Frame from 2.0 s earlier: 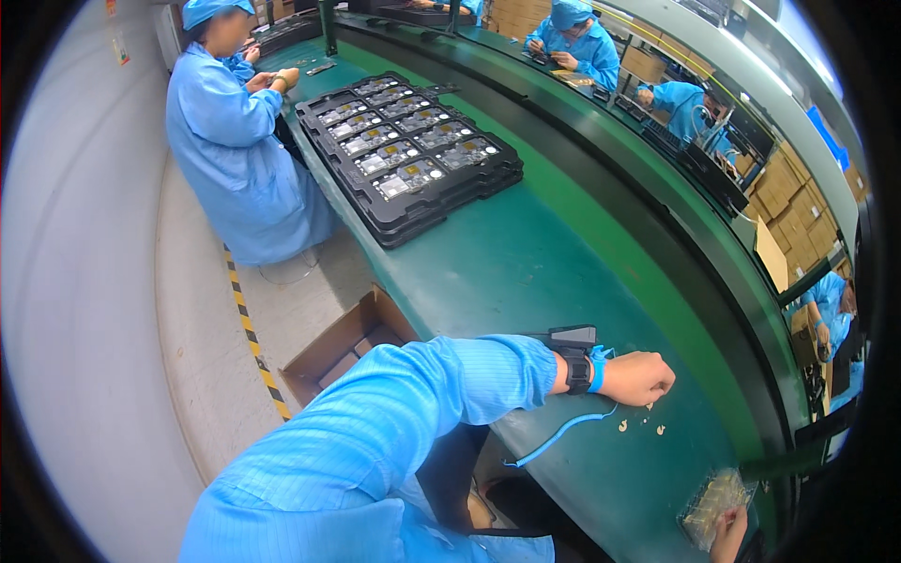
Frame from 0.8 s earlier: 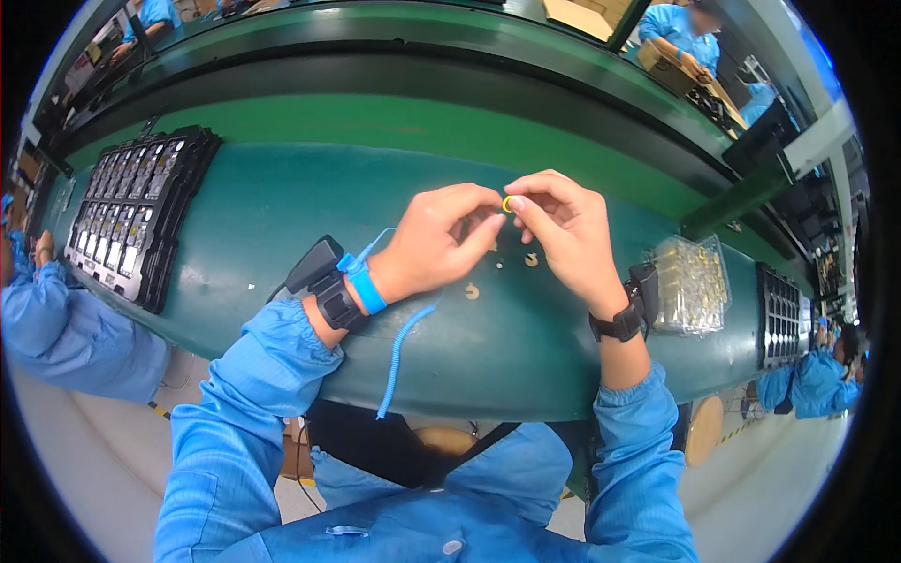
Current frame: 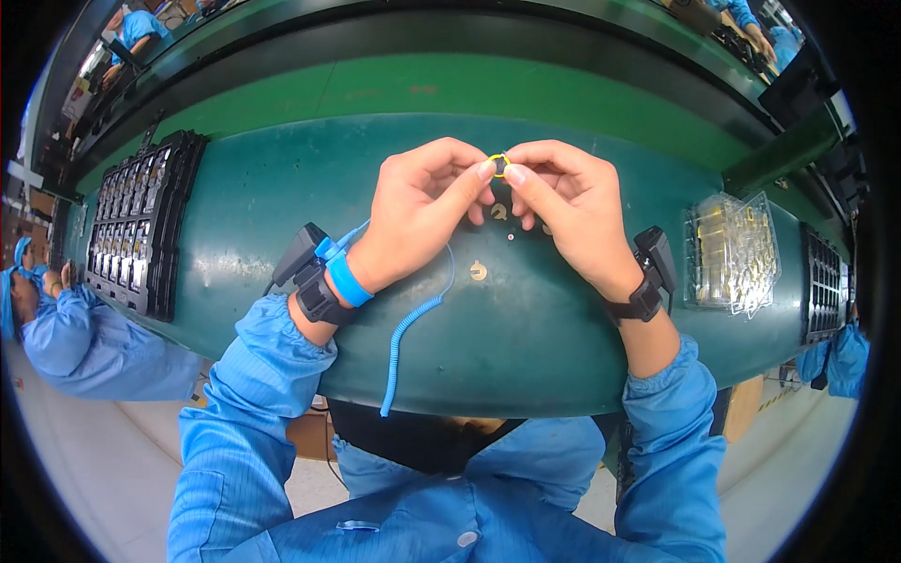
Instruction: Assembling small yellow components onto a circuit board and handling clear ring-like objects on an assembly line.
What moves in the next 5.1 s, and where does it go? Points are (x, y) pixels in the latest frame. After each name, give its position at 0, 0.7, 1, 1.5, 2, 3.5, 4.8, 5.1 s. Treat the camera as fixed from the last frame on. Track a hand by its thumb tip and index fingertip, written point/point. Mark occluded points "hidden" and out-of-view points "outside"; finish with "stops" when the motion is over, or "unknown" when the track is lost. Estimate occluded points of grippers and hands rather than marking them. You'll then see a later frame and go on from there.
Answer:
yellow-rimmed coin cell battery: (498, 165) (500, 166) (495, 168) (496, 172) (495, 176) (476, 155) (446, 162) (472, 162)
left hand: (490, 171)/(493, 174) (490, 170)/(497, 169) (489, 170)/(494, 168) (489, 174)/(493, 166) (493, 188)/(497, 169) (477, 170)/(476, 151) (445, 166)/(456, 160) (453, 164)/(461, 157)
right hand: (510, 173)/(501, 163) (503, 181)/(498, 183) (513, 178)/(511, 169) (509, 186)/(508, 179) (507, 189)/(504, 185) (503, 212)/(505, 206) (474, 174)/(481, 172) (490, 178)/(496, 177)

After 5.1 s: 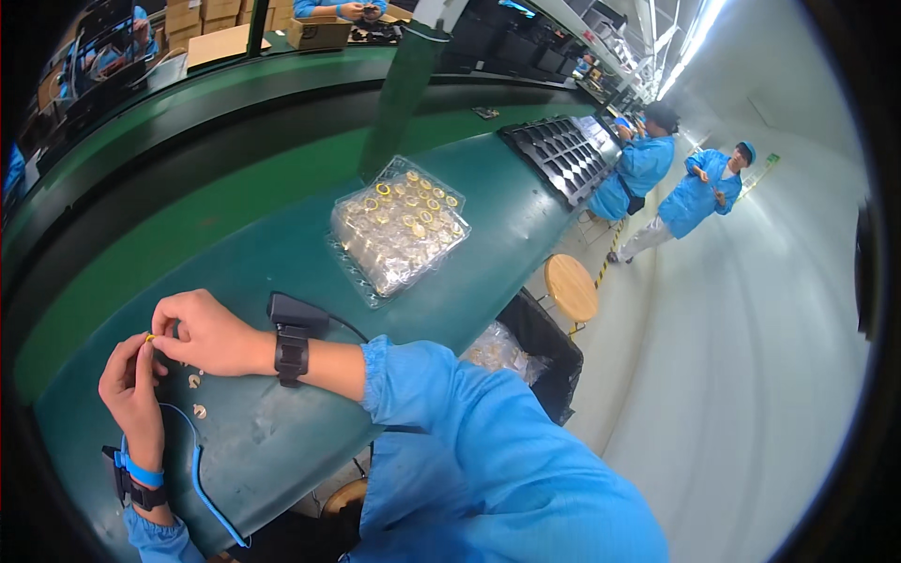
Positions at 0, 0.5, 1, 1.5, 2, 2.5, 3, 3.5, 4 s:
yellow-rimmed coin cell battery: (149, 338) (151, 318) (163, 299) (186, 294) (185, 292) (140, 341) (164, 314) (169, 292) (174, 263)
black circuit board: hidden hidden hidden hidden hidden hidden (31, 341) (61, 300) (76, 363)
left hand: (144, 346)/(147, 335) (129, 343)/(133, 329) (149, 342)/(156, 341) (176, 337)/(177, 333) (49, 308)/(51, 302) unknown
right hand: (160, 345)/(165, 340) (157, 322)/(169, 320) (168, 300)/(177, 302) (189, 298)/(193, 300) (188, 293)/(192, 295) (147, 343)/(152, 338) (168, 316)/(176, 318) (176, 294)/(181, 293) (177, 268)/(179, 269)

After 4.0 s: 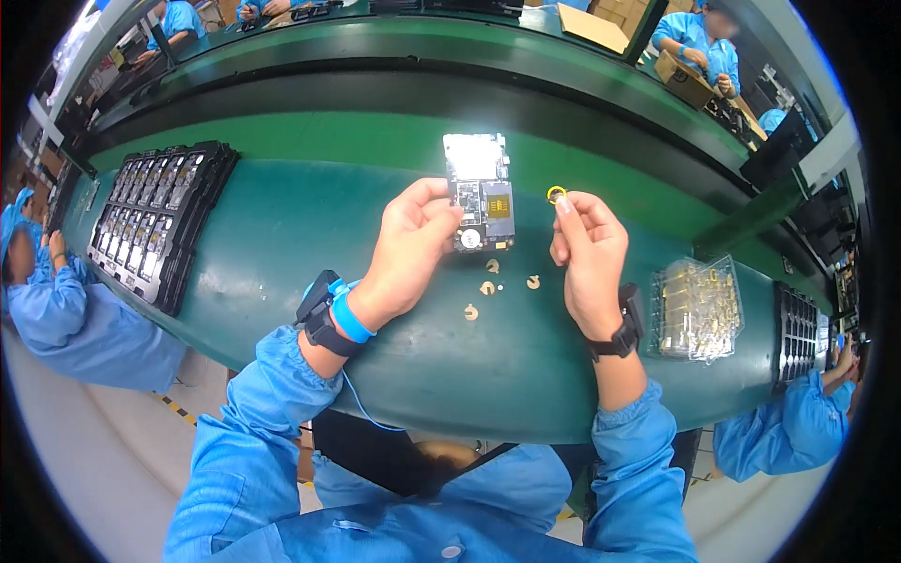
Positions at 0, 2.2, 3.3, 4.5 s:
yellow-rimmed coin cell battery: (558, 196) (498, 264) (496, 247) (499, 242)
black circuit board: (479, 191) (450, 281) (449, 274) (449, 272)
left hand: (458, 211)/(468, 190) (485, 263)/(492, 250) (486, 260)/(487, 241) (482, 254)/(487, 229)
right hand: (560, 201)/(555, 202) (509, 263)/(510, 260) (505, 258)/(505, 251) (514, 253)/(505, 234)

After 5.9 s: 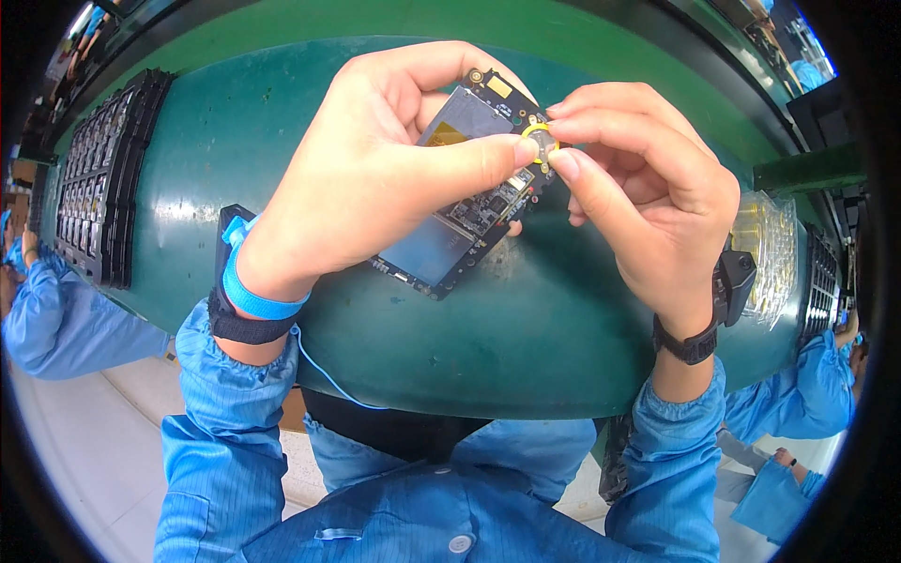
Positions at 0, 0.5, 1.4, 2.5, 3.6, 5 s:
yellow-rimmed coin cell battery: (539, 142) (545, 146) hidden (737, 44) stops
black circuit board: (462, 184) (467, 186) hidden (675, 11) stops
yellow-rimmed coin cell battery: hidden hidden hidden hidden (769, 220) (527, 104)
left hand: (530, 156)/(527, 114) (535, 162)/(531, 116) (509, 168)/(528, 110) (461, 97)/(461, 92) (462, 112)/(461, 114) (509, 92)/(526, 86)
right hand: (573, 157)/(557, 123) (568, 163)/(562, 131) (538, 159)/(528, 98) (662, 62)/(663, 45) (772, 238)/(774, 211) (538, 114)/(523, 117)

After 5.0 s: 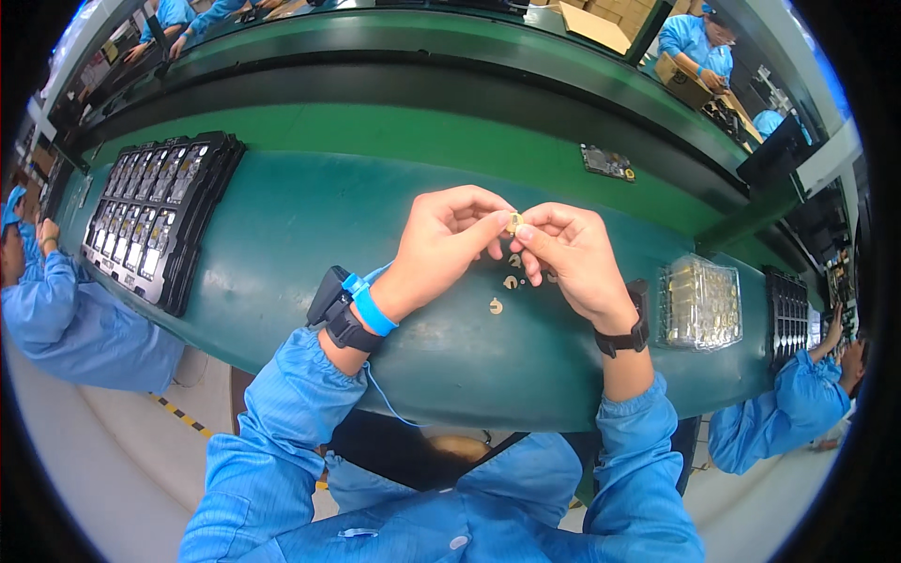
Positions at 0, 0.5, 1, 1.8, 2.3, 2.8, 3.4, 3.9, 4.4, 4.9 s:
right hand: (520, 228)/(511, 230) (528, 226)/(515, 230) (522, 230)/(517, 222) (514, 242)/(516, 235) (514, 243)/(521, 240) (515, 244)/(523, 239) (518, 242)/(522, 225) (516, 248)/(525, 231) (520, 239)/(525, 228) (523, 236)/(525, 225)

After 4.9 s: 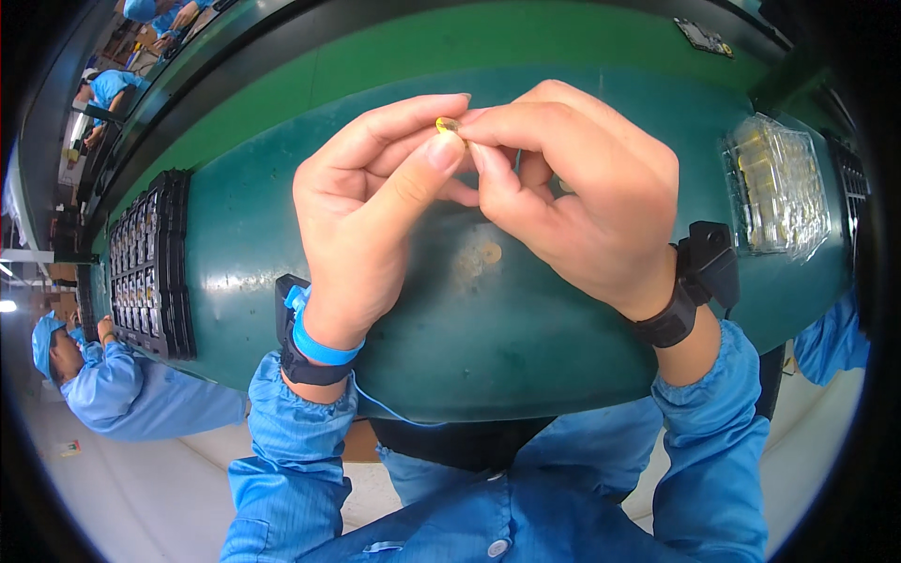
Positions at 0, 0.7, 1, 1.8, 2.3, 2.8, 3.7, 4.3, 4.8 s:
yellow-rimmed coin cell battery: (449, 129) (466, 133) (466, 138) (472, 153) (445, 130) (481, 145) (475, 136) (460, 130) (447, 128)
tan adhesive backing paper: hidden (471, 125) (473, 130) (495, 102) (517, 231) stops
left hand: (447, 144)/(455, 98) (445, 137)/(476, 102) (454, 147)/(481, 111) (458, 152)/(496, 140) (437, 143)/(464, 102) (469, 168)/(482, 95) (466, 160)/(468, 112) (469, 150)/(459, 105) (452, 145)/(437, 110)
right hand: (489, 143)/(475, 127) (504, 135)/(498, 123) (502, 137)/(505, 125) (518, 119)/(524, 100) (505, 183)/(511, 173) (501, 128)/(501, 133) (497, 123)/(492, 132) (489, 142)/(470, 122) (478, 146)/(466, 126)

